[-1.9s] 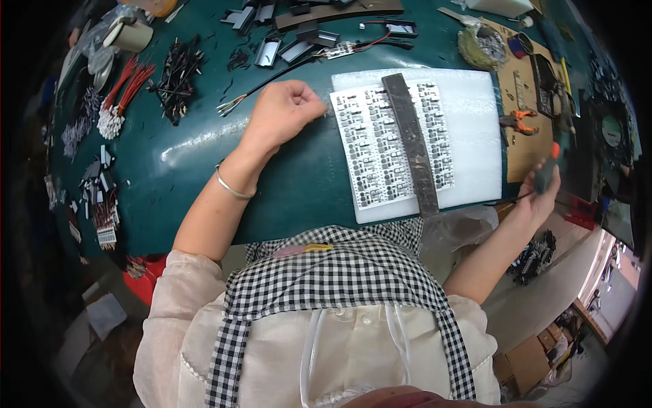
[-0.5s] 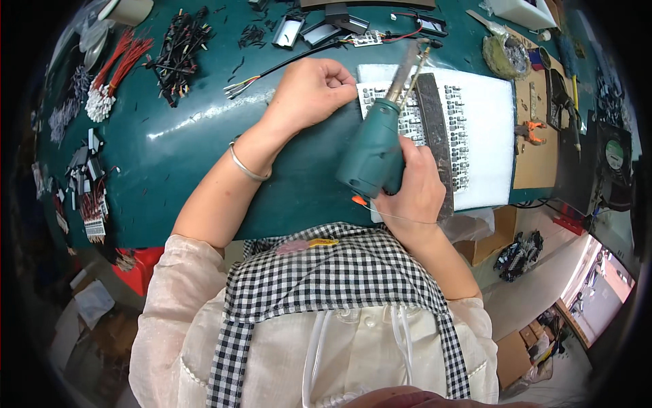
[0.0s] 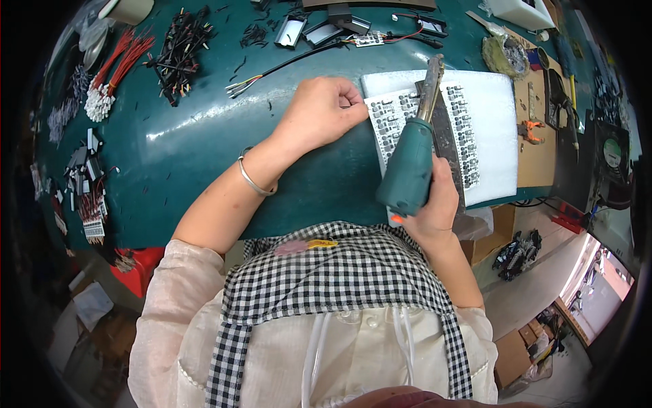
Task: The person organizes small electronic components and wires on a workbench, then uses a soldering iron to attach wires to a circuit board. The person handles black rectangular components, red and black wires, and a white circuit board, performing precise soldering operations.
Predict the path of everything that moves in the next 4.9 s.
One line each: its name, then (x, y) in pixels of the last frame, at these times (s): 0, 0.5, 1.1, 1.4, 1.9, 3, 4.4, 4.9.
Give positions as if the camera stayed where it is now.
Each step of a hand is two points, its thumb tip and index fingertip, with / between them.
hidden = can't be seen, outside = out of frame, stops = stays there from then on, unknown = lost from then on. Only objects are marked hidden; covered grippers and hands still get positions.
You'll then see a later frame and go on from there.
green soldering gun: (411, 158) (478, 185) (464, 179) (464, 179) (465, 179) (478, 189) (489, 174) (479, 183)
right hand: (396, 183)/(424, 149) (456, 236)/(454, 190) (435, 222)/(442, 191) (436, 224)/(441, 196) (434, 223)/(442, 191) (447, 234)/(455, 193) (460, 224)/(462, 181) (455, 230)/(461, 187)

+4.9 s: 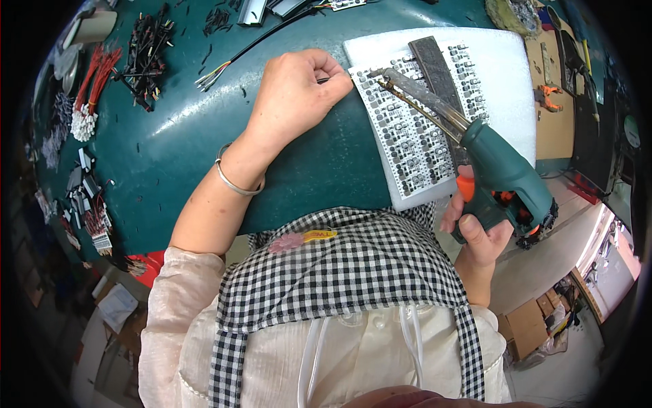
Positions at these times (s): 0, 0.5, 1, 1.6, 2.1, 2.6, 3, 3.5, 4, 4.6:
green soldering gun: (494, 160) (497, 165) (491, 166) (482, 163) (479, 161) (472, 157) (473, 156) (498, 158) (514, 164) (503, 173)
short black connector cable: (323, 80) (322, 77) (324, 74) (327, 77) (327, 72) (328, 74) (329, 76) (329, 77) (336, 81) hidden
right hand: (466, 219)/(473, 163) (461, 224)/(469, 169) (453, 225)/(467, 172) (445, 220)/(462, 176) (444, 216)/(461, 175) (432, 214)/(452, 180) (435, 215)/(453, 177) (463, 214)/(474, 166) (477, 218)/(485, 168) (465, 226)/(477, 172)

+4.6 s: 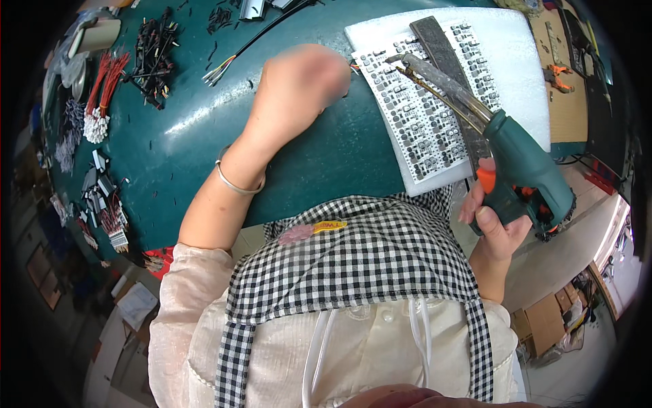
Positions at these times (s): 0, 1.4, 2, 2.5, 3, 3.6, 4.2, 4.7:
green soldering gun: (517, 153) (483, 147) (483, 149) (523, 149) (504, 147) (498, 162) (482, 157) (485, 154)
left hand: (340, 68)/(343, 65) (346, 72)/(347, 63) (349, 72)/(350, 63) (348, 72)/(349, 62) (343, 67)/(344, 61) (356, 73)/(343, 65) stops
right hand: (481, 209)/(490, 154) (444, 202)/(459, 170) (442, 203)/(457, 176) (478, 209)/(489, 151) (466, 204)/(468, 144) (458, 213)/(469, 162) (446, 202)/(458, 172) (446, 204)/(458, 174)

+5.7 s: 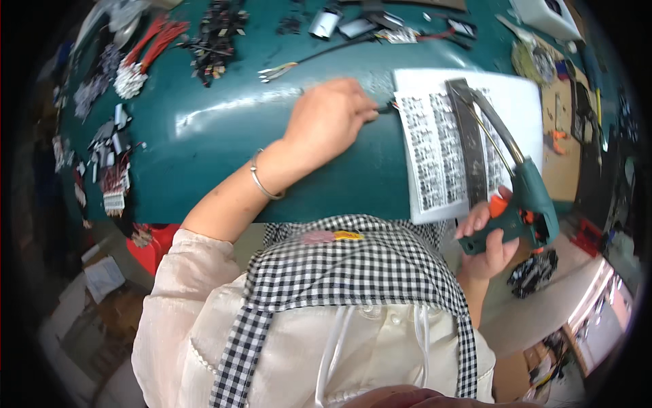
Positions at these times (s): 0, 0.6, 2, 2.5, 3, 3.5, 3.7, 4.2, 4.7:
green soldering gun: (530, 194) (552, 170) (567, 156) (567, 152) (560, 157) (488, 113) (504, 110) (540, 117) (552, 131)
short black connector cable: (381, 108) (350, 124) stops
bundle of red wires with white plugs: (143, 53) (143, 53) (123, 32) (225, 115) (207, 130) stops
black rectangular housing: (325, 24) (325, 24) (325, 24) (325, 24) (326, 25) (443, 120) (431, 129) (452, 131) (463, 137)
left hand: (368, 115)/(367, 106) (197, 32)/(185, 31) (120, 48)/(119, 46) (208, 132)/(205, 115) (317, 43)/(314, 35) (429, 132)/(422, 138) (383, 133)/(374, 115) (194, 128)/(190, 129) (177, 151)/(178, 150)
right hand: (496, 231)/(499, 183) (514, 201)/(535, 166) (531, 185)/(545, 148) (529, 184)/(542, 147) (506, 187)/(530, 146) (410, 140)/(446, 108) (424, 146)/(472, 104) (455, 147)/(503, 105) (464, 158)/(518, 114)

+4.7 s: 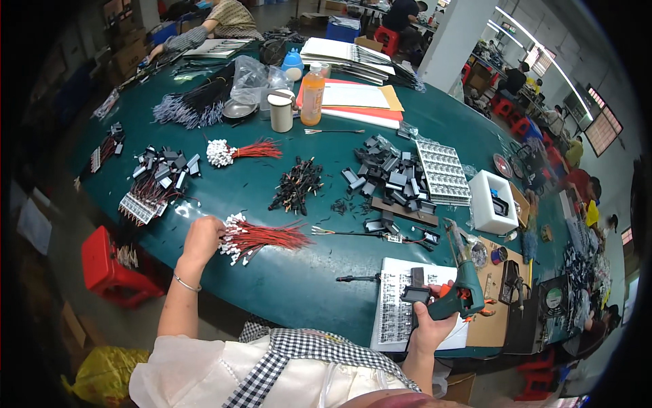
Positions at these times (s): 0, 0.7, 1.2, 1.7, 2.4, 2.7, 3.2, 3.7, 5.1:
green soldering gun: (468, 286) (482, 295) (478, 294) (480, 295) (470, 290) (468, 292) (444, 293) (443, 287) (445, 310)
black rectangular housing: (416, 295) (429, 304) (428, 304) (430, 309) (417, 307) (414, 307) (401, 306) (380, 316) (350, 286)
single red and black wire lead: (223, 235) (303, 285) (356, 283) (410, 299) (406, 296) (409, 296) (411, 300) (401, 304) (374, 276)
left hand: (221, 230)/(221, 230) (300, 282)/(300, 273) (356, 282)/(364, 282) (408, 295)/(413, 297) (402, 294)/(401, 296) (405, 295)/(408, 282) (407, 295)/(404, 293) (399, 306)/(397, 305) (373, 268)/(366, 267)
right hand: (415, 302)/(450, 282) (432, 313)/(463, 292) (436, 313)/(458, 290) (440, 316)/(459, 293) (428, 315)/(447, 291) (419, 315)/(446, 292) (398, 316)/(427, 292) (407, 307)/(426, 288) (419, 331)/(428, 315)

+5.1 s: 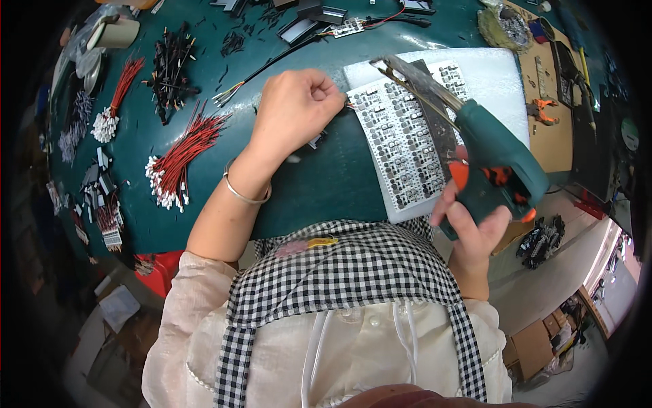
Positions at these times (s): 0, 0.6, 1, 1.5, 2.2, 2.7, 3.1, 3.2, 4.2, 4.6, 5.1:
green soldering gun: (491, 145) (469, 161) (466, 156) (466, 156) (498, 153) (506, 157) (491, 169) (485, 169) (496, 156) (511, 153) (518, 157)
left hand: (337, 94)/(326, 97) (340, 94)/(332, 94) (340, 95)/(333, 96) (340, 95)/(331, 97) (340, 96)/(332, 97) (343, 100)/(341, 98) (342, 101)/(336, 96) (344, 102)/(335, 96) (342, 101)/(338, 97) (342, 99)/(338, 98) (328, 106)/(327, 96)
right hand: (451, 201)/(464, 151) (438, 212)/(453, 172) (433, 209)/(445, 178) (432, 212)/(442, 179) (457, 215)/(473, 164) (463, 217)/(479, 166) (456, 225)/(474, 175) (452, 223)/(470, 175) (453, 219)/(477, 166) (471, 216)/(483, 164) (478, 216)/(486, 162)

